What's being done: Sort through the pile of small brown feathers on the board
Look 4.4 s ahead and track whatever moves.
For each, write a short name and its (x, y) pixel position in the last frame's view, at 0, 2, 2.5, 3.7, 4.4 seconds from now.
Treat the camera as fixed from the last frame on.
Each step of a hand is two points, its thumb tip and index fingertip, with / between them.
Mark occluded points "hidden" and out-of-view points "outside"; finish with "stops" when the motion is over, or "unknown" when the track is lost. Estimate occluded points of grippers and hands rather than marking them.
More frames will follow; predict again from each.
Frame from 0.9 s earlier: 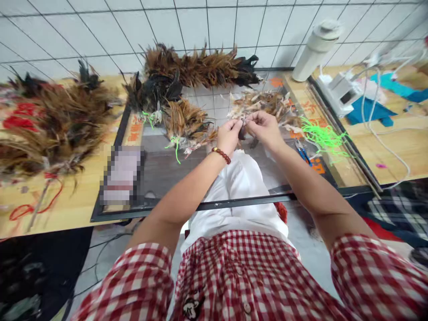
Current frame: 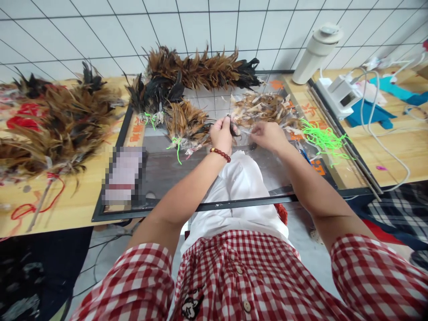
small bunch of brown feathers: (232, 128) (243, 128) (244, 130) (240, 133) (238, 128)
right hand: (253, 136)/(251, 135) (243, 124)/(243, 121) (258, 107)/(260, 115) (246, 128)/(244, 129) (253, 116)/(249, 117)

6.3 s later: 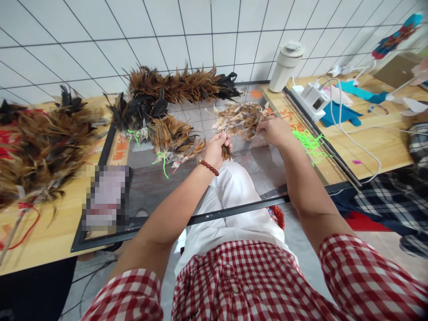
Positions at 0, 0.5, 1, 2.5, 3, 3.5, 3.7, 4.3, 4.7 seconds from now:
small bunch of brown feathers: (225, 149) (226, 147) (229, 147) (226, 138) (232, 143) (229, 141) (226, 141) (231, 144) (232, 142)
left hand: (228, 127)/(227, 138) (228, 128)/(228, 137) (232, 131)/(231, 136) (225, 127)/(226, 133) (235, 136)/(234, 142) (232, 130)/(232, 137) (229, 124)/(229, 134) (236, 130)/(235, 139) (238, 128)/(235, 139)
right hand: (263, 132)/(256, 133) (249, 121)/(249, 117) (225, 135)/(232, 134) (235, 126)/(235, 129) (238, 125)/(241, 127) (242, 119)/(247, 126) (238, 133)/(241, 134) (229, 129)/(235, 133) (235, 131)/(231, 129)

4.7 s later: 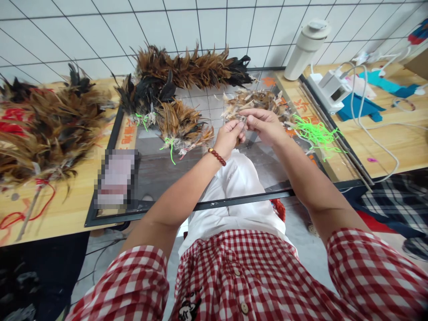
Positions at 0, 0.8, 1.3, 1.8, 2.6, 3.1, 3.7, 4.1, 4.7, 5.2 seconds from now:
small bunch of brown feathers: (241, 131) (232, 135) (234, 134) (236, 132) (237, 133) (238, 134) (245, 137) (239, 135) stops
left hand: (249, 116)/(245, 128) (235, 107)/(235, 122) (235, 109)/(235, 121) (238, 109)/(238, 121) unknown
right hand: (247, 119)/(242, 117) (260, 113)/(258, 113) (251, 114)/(257, 116) (238, 128)/(243, 124) (238, 121)/(245, 127) (245, 114)/(244, 112) (246, 121)/(248, 125) (247, 117)/(248, 114) (246, 121)/(248, 124) (246, 119)/(243, 116)

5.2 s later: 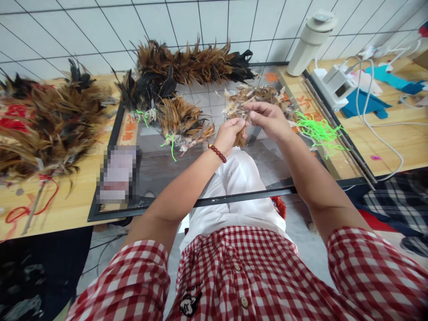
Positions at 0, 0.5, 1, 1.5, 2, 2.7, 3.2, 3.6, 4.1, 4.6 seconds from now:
small bunch of brown feathers: (241, 134) (242, 133) (231, 130) (232, 130) (232, 130) (235, 129) (238, 128) (232, 128) (236, 127) (239, 128)
left hand: (251, 115)/(246, 125) (247, 110)/(245, 122) (226, 104)/(229, 118) (226, 105)/(229, 118) (227, 106)/(229, 120) (234, 105)/(235, 116) (242, 110)/(241, 115) (228, 105)/(228, 116) (237, 110)/(236, 119) (241, 111)/(241, 117)
right hand: (247, 115)/(244, 112) (247, 107)/(250, 116) (252, 122)/(251, 121) (246, 122)/(243, 123) (256, 118)/(257, 118) (243, 116)/(250, 119) (237, 117)/(243, 125) (252, 134)/(253, 132) (241, 122)/(246, 125) (235, 121)/(246, 125)

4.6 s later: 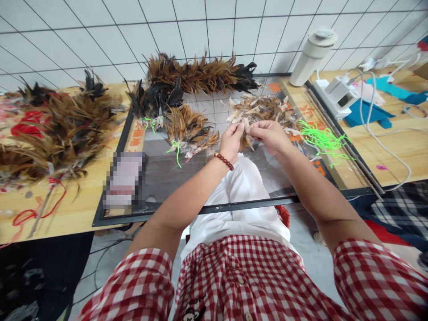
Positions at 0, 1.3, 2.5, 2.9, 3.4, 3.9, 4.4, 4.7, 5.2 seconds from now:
small bunch of brown feathers: (243, 136) (249, 145) (234, 136) (238, 133) (241, 135) (233, 134) (237, 134) (241, 133) (242, 133)
left hand: (246, 120)/(246, 125) (262, 126)/(256, 137) (233, 117)/(233, 130) (237, 116)/(237, 129) (239, 115)/(240, 126) (229, 114)/(232, 124) (237, 113)/(238, 123) (241, 114)/(242, 125) (243, 115)/(244, 127)
right hand: (240, 129)/(250, 133) (251, 128)/(257, 129) (257, 128)/(251, 124) (242, 125)/(246, 130) (237, 127)/(247, 135) (248, 130)/(246, 132) (237, 130)/(242, 130) (242, 121)/(249, 127) (250, 117)/(254, 121)

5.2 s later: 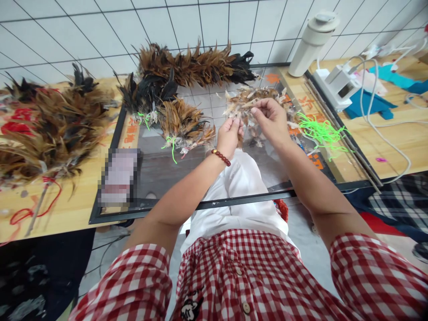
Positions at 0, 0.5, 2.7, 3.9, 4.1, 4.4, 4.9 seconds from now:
small bunch of brown feathers: (238, 128) (233, 129) hidden (230, 125) (230, 126) (234, 125) (238, 126)
left hand: (238, 108)/(240, 120) (227, 105)/(232, 118) unknown
right hand: (246, 110)/(250, 114) (254, 129)/(249, 130) (235, 124)/(244, 129) (242, 135)/(239, 137) (242, 147)/(237, 151) (235, 121)/(247, 119) (237, 121)/(255, 114)

